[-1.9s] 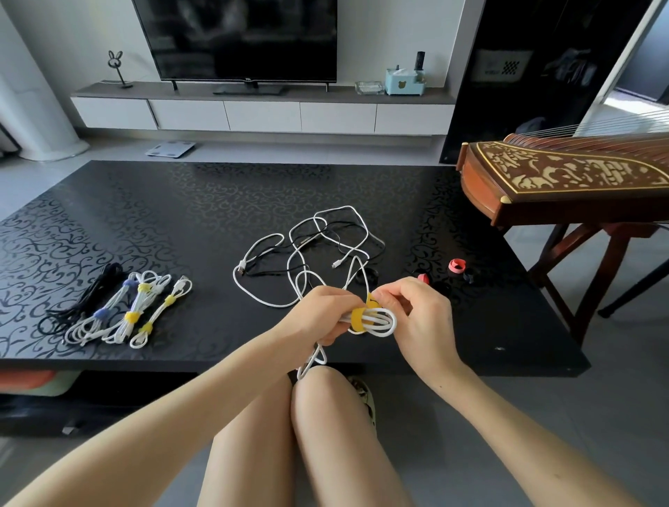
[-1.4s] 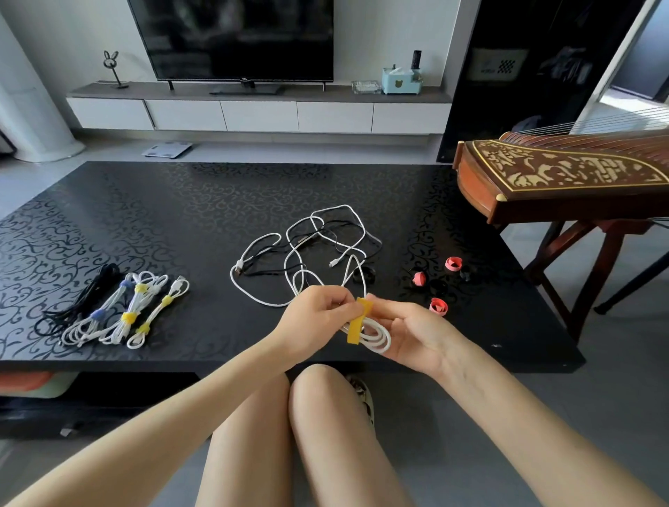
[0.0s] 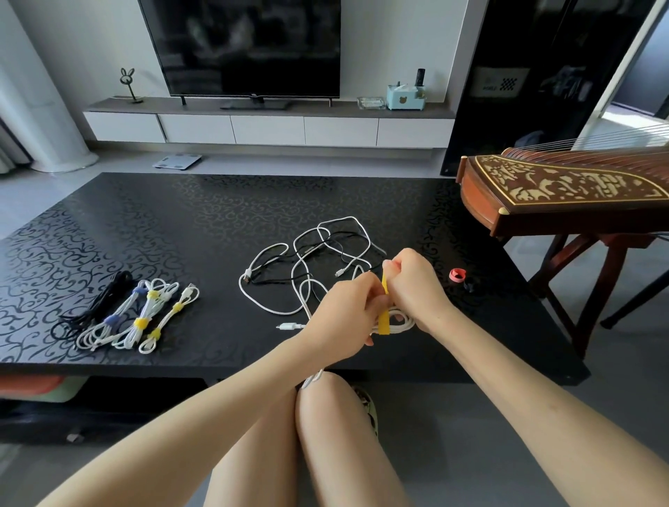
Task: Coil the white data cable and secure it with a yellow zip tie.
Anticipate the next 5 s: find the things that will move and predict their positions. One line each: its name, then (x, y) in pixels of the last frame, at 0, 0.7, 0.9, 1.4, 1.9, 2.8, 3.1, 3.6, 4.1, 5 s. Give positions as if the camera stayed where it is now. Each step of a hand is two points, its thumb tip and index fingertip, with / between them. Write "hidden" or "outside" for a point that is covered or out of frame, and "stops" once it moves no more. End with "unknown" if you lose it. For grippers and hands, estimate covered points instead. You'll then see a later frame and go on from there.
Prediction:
coiled white data cable: (395, 324) (337, 343) (334, 340) (325, 335) (371, 320) (340, 328) (334, 320) (382, 263) (396, 285) (358, 294)
yellow cable tie: (384, 312) (369, 301) (367, 295) (366, 312) (386, 309) (370, 287) (365, 275) (371, 268) (383, 287) (356, 325)
left hand: (384, 290)/(380, 304) (364, 289)/(367, 300) (364, 301)/(363, 288) (354, 278)/(354, 287) (369, 315)/(368, 312) (367, 289)/(366, 297) (347, 277)/(323, 271) (364, 280)/(359, 288) (355, 312)/(368, 297) (367, 275)/(377, 281)
right hand: (389, 256)/(388, 270) (388, 305)/(378, 303) (382, 308)/(376, 310) (378, 352)/(392, 354) (381, 317)/(398, 310) (369, 279)/(364, 290) (378, 286)/(363, 294) (374, 274)/(365, 303) (380, 286)/(366, 293) (444, 324)/(443, 313)

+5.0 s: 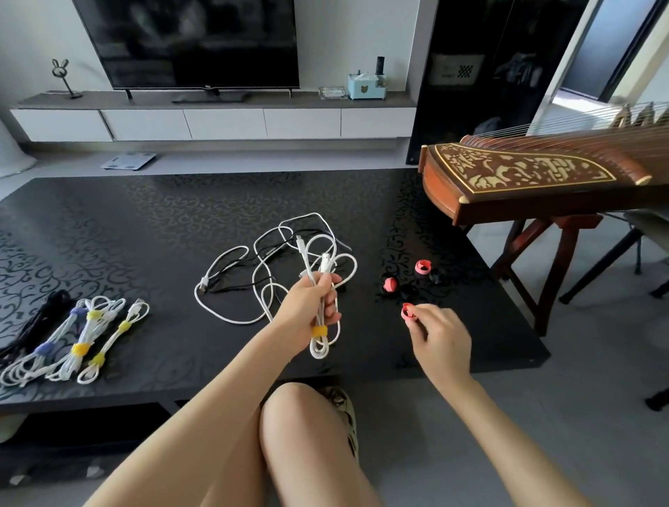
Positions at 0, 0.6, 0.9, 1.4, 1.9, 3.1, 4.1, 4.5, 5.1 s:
coiled white data cable: (320, 298) (312, 294) (306, 295) (293, 287) (289, 289) (295, 284) (326, 281) (323, 281) (349, 269)
yellow cable tie: (319, 331) (308, 348) (306, 355) (298, 347) (268, 352) (275, 353) hidden hidden hidden
red cable tie: (408, 312) (362, 299) (345, 293) (331, 317) (328, 320) (316, 300) (327, 306) (329, 303) (347, 298)
left hand: (328, 277)/(339, 283) (344, 309)/(340, 303) (340, 297)/(340, 306) (321, 292)/(300, 300) (321, 301)/(304, 305) (287, 288)/(299, 295) (308, 278)/(315, 290) (308, 286)/(319, 298) (323, 250)/(325, 264)
right hand: (410, 320)/(409, 310) (368, 304)/(362, 305) (352, 298)/(339, 297) (345, 275)/(361, 319) (332, 319)/(339, 337) (352, 319)/(345, 322) (363, 312)/(351, 306) (334, 335)/(340, 320) (344, 299)/(359, 301)

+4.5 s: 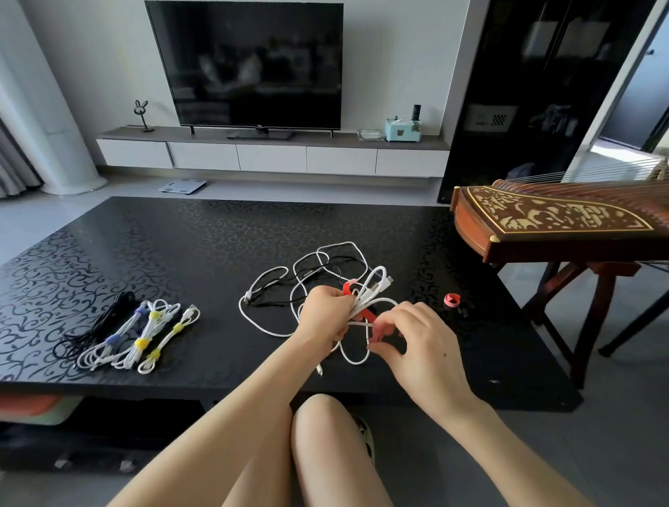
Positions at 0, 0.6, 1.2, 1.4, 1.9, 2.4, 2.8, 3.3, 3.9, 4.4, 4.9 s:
coiled white data cable: (362, 300) (386, 291) (398, 307) (395, 309) (409, 312) (382, 307) (421, 311) (383, 293) (373, 306) (380, 285) (409, 264)
red cable tie: (369, 317) (386, 312) (410, 293) (408, 292) (399, 300) (393, 305) (412, 292) (402, 293) (397, 287) (395, 281) (399, 277)
left hand: (348, 303)/(358, 314) (365, 271)/(365, 284) (401, 280)/(412, 284) (398, 287)/(413, 284) (388, 288)/(397, 288) (387, 300)/(400, 293) (391, 311)/(400, 300) (386, 296)/(380, 310) (385, 289)/(396, 300) (388, 284)/(383, 284) (399, 270)/(394, 280)
right hand: (370, 347)/(377, 333) (383, 314)/(397, 316) (413, 272)/(414, 261) (415, 275)/(409, 258) (398, 280)/(400, 266) (397, 280)/(390, 284) (430, 251)/(429, 258) (429, 302)/(415, 305) (397, 297)/(406, 305) (402, 287)/(406, 308) (401, 291)/(396, 306)

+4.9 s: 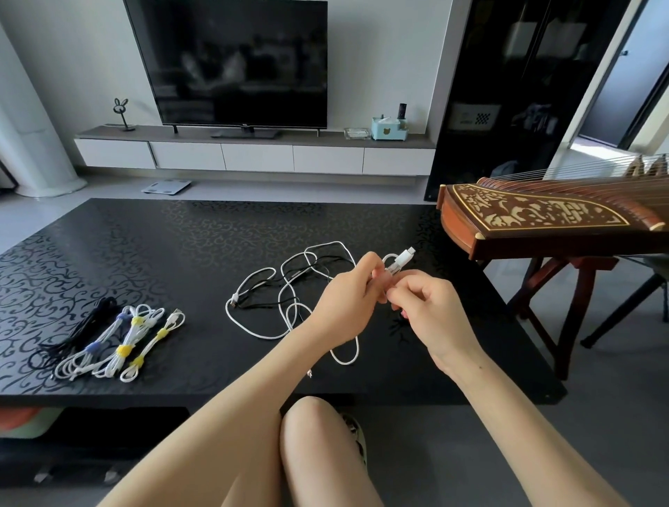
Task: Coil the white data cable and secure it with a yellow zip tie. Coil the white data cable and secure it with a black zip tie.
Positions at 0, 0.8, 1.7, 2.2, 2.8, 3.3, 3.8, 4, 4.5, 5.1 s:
coiled white data cable: (395, 263) (393, 255) (403, 254) (426, 369) (325, 398) (350, 366) (324, 316) (271, 312) (107, 315) (140, 324)
yellow cable tie: hidden hidden hidden hidden (322, 414) (333, 373) (336, 276) (287, 274) (143, 297) (157, 309)
red cable tie: (385, 277) (382, 271) (395, 275) (402, 363) (362, 364) (344, 348) (331, 335) (293, 329) (225, 335) (154, 342)
left hand: (385, 270)/(380, 280) (375, 259)/(370, 274) (377, 261)/(387, 284) (398, 359)/(381, 378) (364, 378)/(361, 380) (367, 356)/(374, 380) (329, 318)/(343, 321) (292, 316)/(303, 322) (145, 319)/(135, 338) (239, 323)/(244, 322)
right hand: (387, 291)/(383, 306) (385, 278)/(385, 297) (419, 292)/(408, 302) (386, 334)/(369, 310) (386, 351)/(364, 339) (383, 342)/(369, 320) (332, 327)/(341, 316) (298, 323)/(306, 326) (280, 332)/(272, 341) (314, 337)/(325, 334)

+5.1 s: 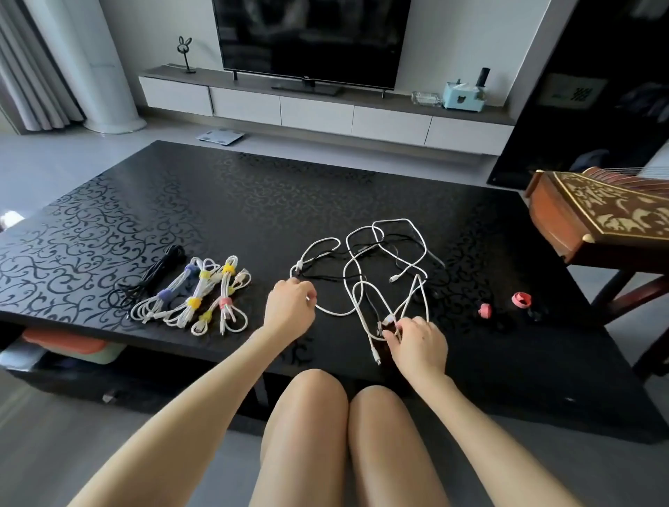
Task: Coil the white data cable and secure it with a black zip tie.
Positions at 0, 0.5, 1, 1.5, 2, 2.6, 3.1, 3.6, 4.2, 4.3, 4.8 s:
long white data cable: (354, 269) (368, 281) (400, 152) (407, 159) (421, 221) (334, 213) (349, 272) (348, 249) (298, 248) (298, 284) (298, 251)
left hand: (308, 295)/(311, 294) (369, 299)/(368, 321) (379, 195)/(367, 196) (384, 120)/(394, 131) (413, 250)/(410, 252) (281, 188)/(277, 201) (377, 231)/(364, 235) (383, 188)/(398, 214) (364, 116)/(370, 140) (370, 111)/(371, 138) (320, 91)/(321, 104)
right hand: (385, 323)/(395, 321) (400, 306)/(398, 307) (501, 43)/(490, 53) outside (512, 155)/(499, 150) (435, 222)/(425, 217) (354, 249)/(344, 246) (360, 216)/(339, 240) (321, 280)/(313, 261) (324, 269)/(321, 269) (318, 283)/(312, 279)

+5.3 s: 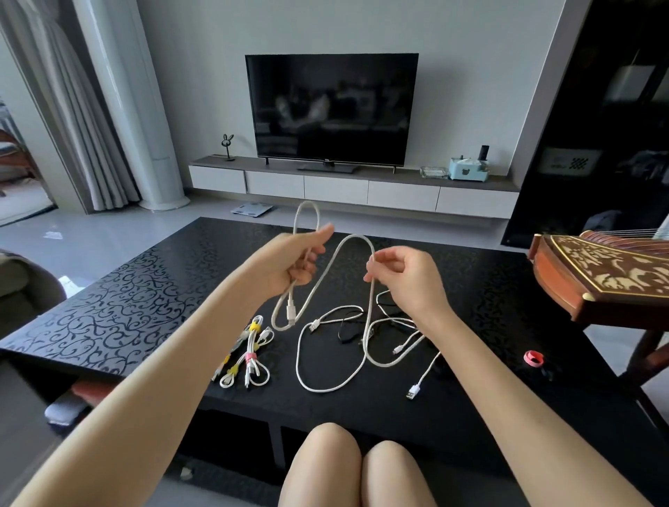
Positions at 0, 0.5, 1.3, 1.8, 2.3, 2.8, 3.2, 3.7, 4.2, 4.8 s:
long white data cable: (350, 237) (331, 312) (320, 279) (330, 261) (334, 276) (337, 276) (329, 237) (272, 243) (305, 265) (326, 249)
left hand: (339, 234)/(327, 254) (365, 271)/(372, 297) (302, 172)/(292, 194) (350, 214)/(347, 267) (349, 265)/(350, 268) (367, 237)/(362, 258) (322, 156)/(316, 195) (274, 114)/(264, 147) (308, 191)/(308, 227) (358, 258)/(340, 268)
right hand: (368, 263)/(368, 262) (357, 243)/(354, 249) (388, 315)/(383, 330) (372, 229)/(372, 242) (361, 228)/(361, 241) (357, 213)/(350, 218) (351, 266)/(316, 298) (383, 285)/(371, 290) (359, 216)/(358, 235) (355, 146)/(350, 167)

